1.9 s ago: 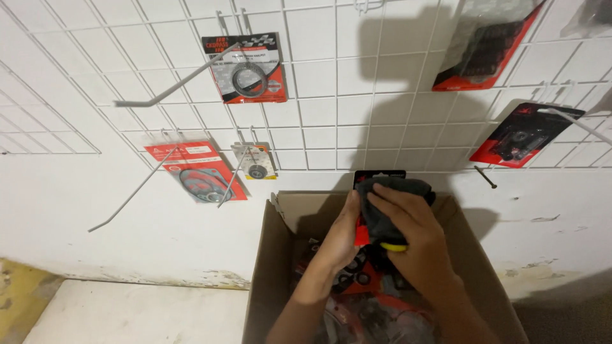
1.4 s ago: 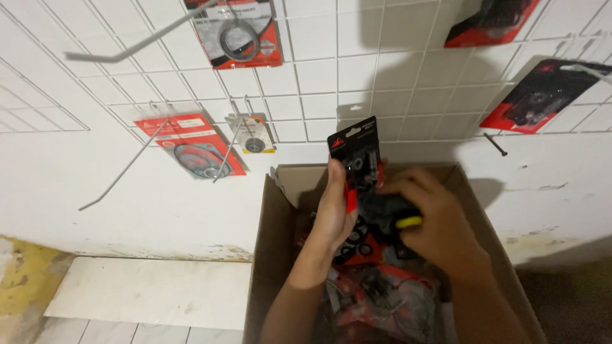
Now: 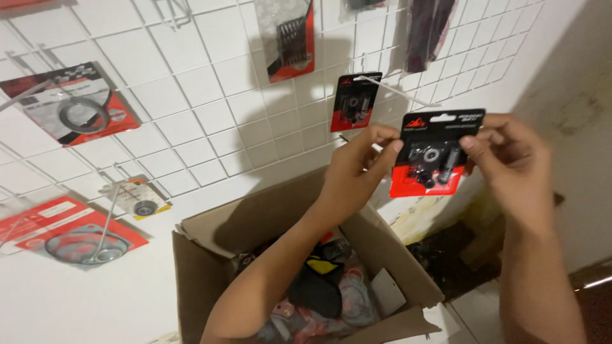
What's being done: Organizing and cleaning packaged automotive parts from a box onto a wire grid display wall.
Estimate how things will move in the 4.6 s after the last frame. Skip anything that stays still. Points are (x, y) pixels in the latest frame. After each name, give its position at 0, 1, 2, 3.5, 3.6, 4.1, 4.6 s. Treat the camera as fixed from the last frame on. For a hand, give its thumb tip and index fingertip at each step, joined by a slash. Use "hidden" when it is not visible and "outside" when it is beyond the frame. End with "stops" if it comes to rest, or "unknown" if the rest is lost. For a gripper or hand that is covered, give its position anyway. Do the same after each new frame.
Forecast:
black and red blister pack of small parts: (433, 155) (397, 133) (346, 115) (322, 150) stops
red and white pack of black ring seals: (258, 271) (258, 271) (258, 271) (259, 281) (280, 260) (267, 257) (271, 256)
left hand: (398, 150)/(399, 143) (370, 133)/(370, 125) (322, 138)/(315, 124) (236, 278)/(237, 277) (237, 279)/(236, 277) (239, 278)/(236, 275) (268, 263)/(264, 265)
right hand: (468, 140)/(472, 121) (425, 121)/(433, 102) (376, 134)/(381, 125) (277, 274)/(271, 252) (265, 293)/(267, 269) (290, 264)/(284, 249) (296, 257)/(290, 245)

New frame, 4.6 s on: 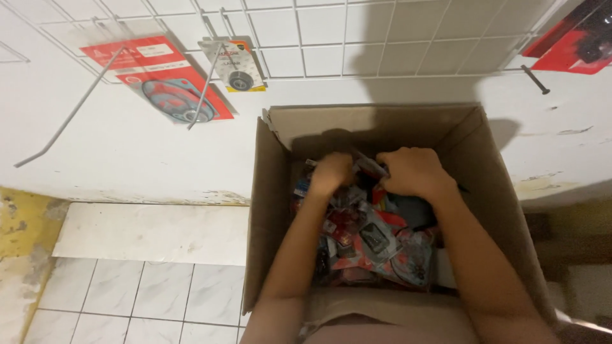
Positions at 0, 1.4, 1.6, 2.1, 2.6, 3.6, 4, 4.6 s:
dark gray and yellow cloth: (413, 210) (413, 210) (413, 210) (413, 210) (413, 210) (387, 113) (383, 127) (402, 119)
red and white pack of black ring seals: (373, 167) (430, 193) stops
left hand: (350, 169)/(342, 170) (331, 180)/(321, 173) (323, 205)/(314, 200) (322, 176)/(325, 165) (331, 172)/(332, 167) (348, 87)/(379, 95) (360, 90)/(388, 95) (356, 92)/(363, 98)
right hand: (390, 177)/(385, 162) (362, 203)/(352, 197) (354, 232)/(336, 211) (364, 228)/(335, 196) (352, 208)/(350, 197) (364, 124)/(377, 93) (383, 138)/(378, 104) (400, 138)/(394, 104)

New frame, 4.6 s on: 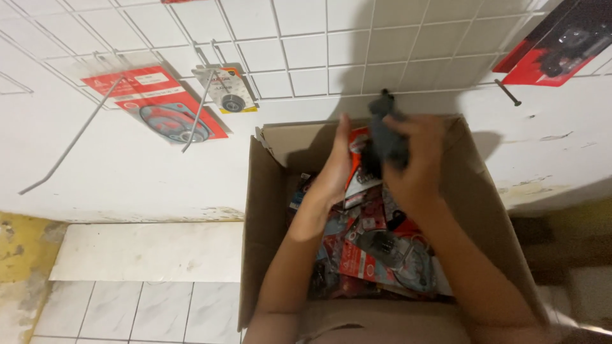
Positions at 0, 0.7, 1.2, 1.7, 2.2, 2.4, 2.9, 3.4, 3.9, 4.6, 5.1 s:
dark gray and yellow cloth: (387, 136) (387, 148) (385, 148) (416, 132) (406, 158) (404, 173) (462, 130) (400, 133) (372, 147) (389, 134) (416, 125)
orange and white pack of springs: (361, 164) (368, 174) (364, 173) (331, 140) (347, 138) (349, 181) (359, 140) (361, 143) (365, 155) (376, 149) (361, 128)
left hand: (345, 110)/(352, 113) (351, 108)/(366, 114) (353, 104)/(359, 109) (284, 112)/(323, 96) (306, 117)/(338, 115) (329, 129)/(368, 143) (343, 138)/(351, 118) (348, 128)/(352, 119) (338, 114)/(371, 124) (356, 103)/(369, 113) (333, 99)/(350, 106)
right hand: (388, 151)/(380, 120) (390, 155)/(384, 131) (393, 165)/(380, 136) (402, 132)/(411, 110) (384, 157)/(397, 105) (385, 182)/(383, 136) (450, 121)/(509, 79) (393, 130)/(400, 105) (379, 144)/(365, 128) (401, 131)/(385, 118) (419, 128)/(415, 97)

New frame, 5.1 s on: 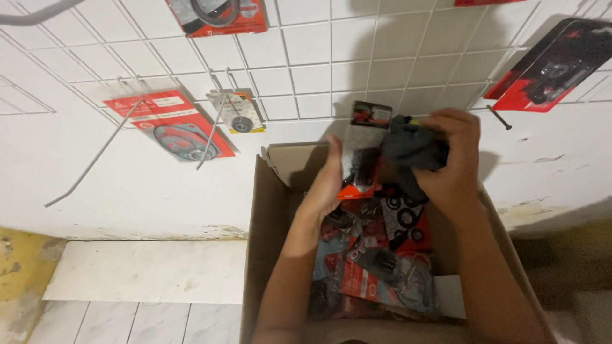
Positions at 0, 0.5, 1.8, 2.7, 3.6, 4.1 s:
dark gray and yellow cloth: (413, 153) (391, 155) (378, 164) (401, 167) (397, 173) (386, 182)
orange and white pack of springs: (362, 153) (375, 168) (369, 154) (378, 162) (386, 166) (352, 147)
left hand: (337, 127)/(352, 132) (354, 130)/(363, 134) (345, 131)/(363, 142) (361, 131)/(379, 141) (366, 144)/(370, 154) (323, 124)/(358, 134)
right hand: (417, 155)/(412, 127) (393, 152)/(386, 135) (378, 178)/(368, 154) (395, 168)/(394, 137) (397, 174)/(392, 152) (384, 188)/(380, 166)

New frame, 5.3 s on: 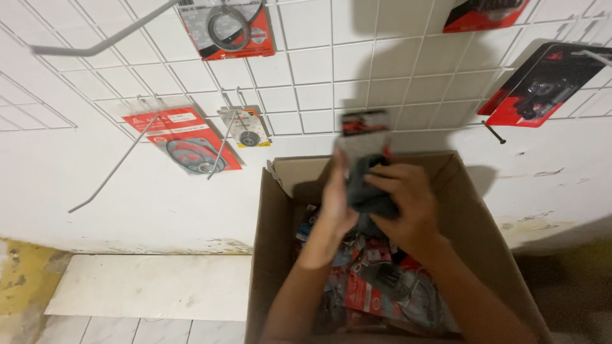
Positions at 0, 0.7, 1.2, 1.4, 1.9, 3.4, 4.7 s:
dark gray and yellow cloth: (369, 191) (409, 176) (392, 177) (409, 170) (398, 179) (408, 176) (403, 180)
orange and white pack of springs: (364, 155) (382, 178) (381, 172) (383, 173) (388, 175) (389, 177) (389, 181)
left hand: (332, 148)/(358, 147) (373, 149)/(370, 157) (372, 148)/(379, 147) (373, 158)/(374, 149) (376, 158)/(378, 151) (380, 160)/(380, 153) (385, 158)/(383, 148)
right hand: (366, 201)/(373, 175) (406, 169)/(415, 151) (387, 174)/(395, 161) (400, 167)/(408, 152) (387, 177)/(393, 162) (399, 172)/(408, 157) (391, 176)/(403, 161)

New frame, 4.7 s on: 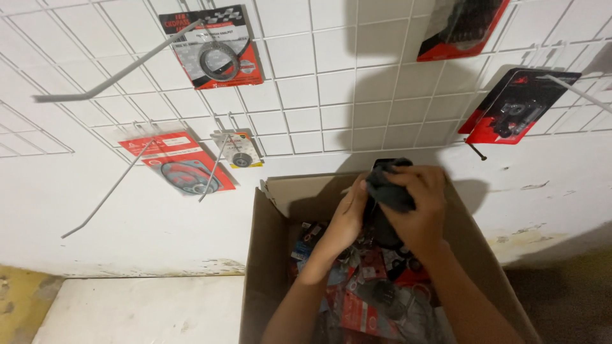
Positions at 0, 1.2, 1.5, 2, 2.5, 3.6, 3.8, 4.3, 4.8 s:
dark gray and yellow cloth: (390, 193) (388, 191) (397, 186) (378, 197) (352, 226) (383, 222) (406, 198) (403, 204) (408, 197)
orange and white pack of springs: (376, 195) (369, 190) (367, 192) (344, 182) (329, 171) (364, 179) (389, 178) (378, 177) (361, 192)
left hand: (370, 173)/(369, 163) (354, 172)/(351, 167) (347, 169)/(343, 168) (320, 152)/(320, 167) (299, 166)/(330, 156) (356, 183)/(355, 159) (375, 192)/(387, 171) (376, 189)/(375, 165) (339, 170)/(351, 166)
right hand: (379, 189)/(388, 175) (386, 189)/(382, 178) (390, 185)/(388, 173) (373, 198)/(367, 190) (350, 230)/(348, 216) (376, 209)/(380, 189) (404, 190)/(403, 172) (397, 198)/(395, 180) (408, 186)/(406, 160)

